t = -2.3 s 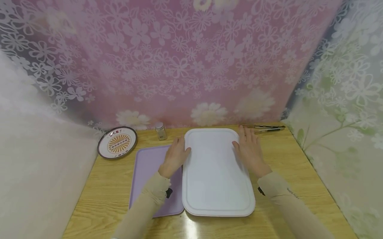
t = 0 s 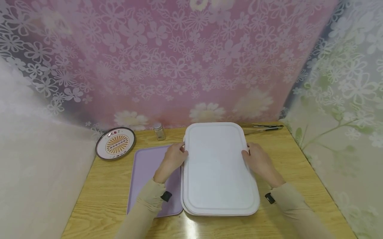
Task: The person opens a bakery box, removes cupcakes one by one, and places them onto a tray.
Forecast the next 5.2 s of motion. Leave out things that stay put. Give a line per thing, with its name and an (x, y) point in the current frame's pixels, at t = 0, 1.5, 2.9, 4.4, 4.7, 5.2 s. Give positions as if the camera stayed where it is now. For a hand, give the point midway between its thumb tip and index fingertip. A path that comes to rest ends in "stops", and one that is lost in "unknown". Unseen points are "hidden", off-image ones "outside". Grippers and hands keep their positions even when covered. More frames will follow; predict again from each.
white box lid: (220, 167) (258, 166) (287, 174) (289, 178) (286, 178) (284, 180)
left hand: (191, 147) (226, 144) (259, 157) (270, 150) (268, 154) (269, 157)
right hand: (248, 147) (287, 149) (318, 154) (312, 161) (302, 157) (294, 161)

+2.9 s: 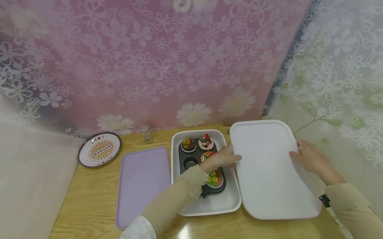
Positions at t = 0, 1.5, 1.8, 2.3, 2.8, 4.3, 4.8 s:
white box lid: (272, 168) (273, 172) (271, 171) (269, 174) (267, 175) (272, 175) (272, 175)
left hand: (245, 153) (255, 147) (253, 150) (254, 153) (257, 153) (193, 135) (192, 141)
right hand: (297, 147) (293, 154) (284, 152) (277, 155) (275, 157) (211, 128) (217, 130)

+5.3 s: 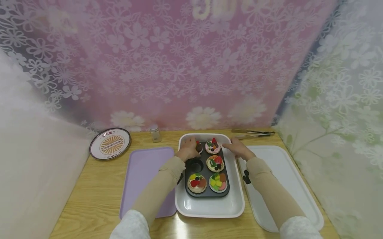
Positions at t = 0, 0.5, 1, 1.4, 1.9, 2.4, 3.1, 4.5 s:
chocolate cupcake: (197, 147) (197, 147) (198, 147) (198, 145) (194, 137) (174, 132) (146, 143) (140, 150)
left hand: (202, 146) (202, 147) (203, 148) (203, 147) (200, 137) (180, 133) (154, 143) (147, 149)

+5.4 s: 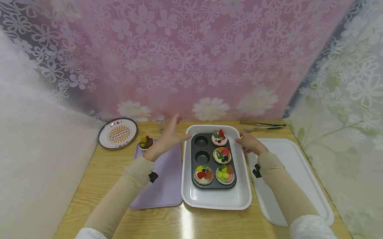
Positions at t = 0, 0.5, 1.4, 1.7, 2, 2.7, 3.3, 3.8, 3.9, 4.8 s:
cream cupcake with red and yellow fruit: (203, 175) (203, 175) (203, 175) (203, 175) (205, 175) (205, 175) (205, 175) (206, 172) (206, 172) (183, 137)
left hand: (190, 123) (206, 138) (213, 163) (214, 168) (214, 174) (210, 175) (210, 175) (211, 172) (211, 172) (189, 137)

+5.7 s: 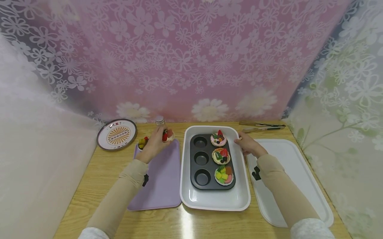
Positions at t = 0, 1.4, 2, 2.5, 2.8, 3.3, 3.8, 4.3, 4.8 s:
left hand: (173, 135) (173, 139) (172, 126) (202, 122) (218, 136) (232, 161) (234, 170) (233, 176) (234, 178)

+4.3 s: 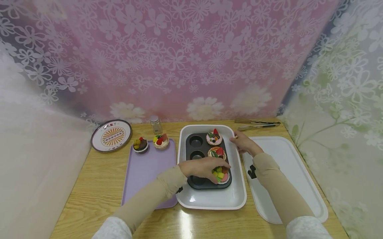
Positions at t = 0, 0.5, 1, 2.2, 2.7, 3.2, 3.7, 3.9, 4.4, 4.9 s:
pink cupcake with yellow and green fruit: (220, 175) (221, 175) (222, 176) (220, 165) (209, 153) (188, 145) (158, 144) (151, 149) (141, 156) (140, 159)
left hand: (228, 175) (230, 177) (228, 178) (228, 167) (218, 150) (197, 143) (167, 142) (159, 146) (149, 154) (147, 156)

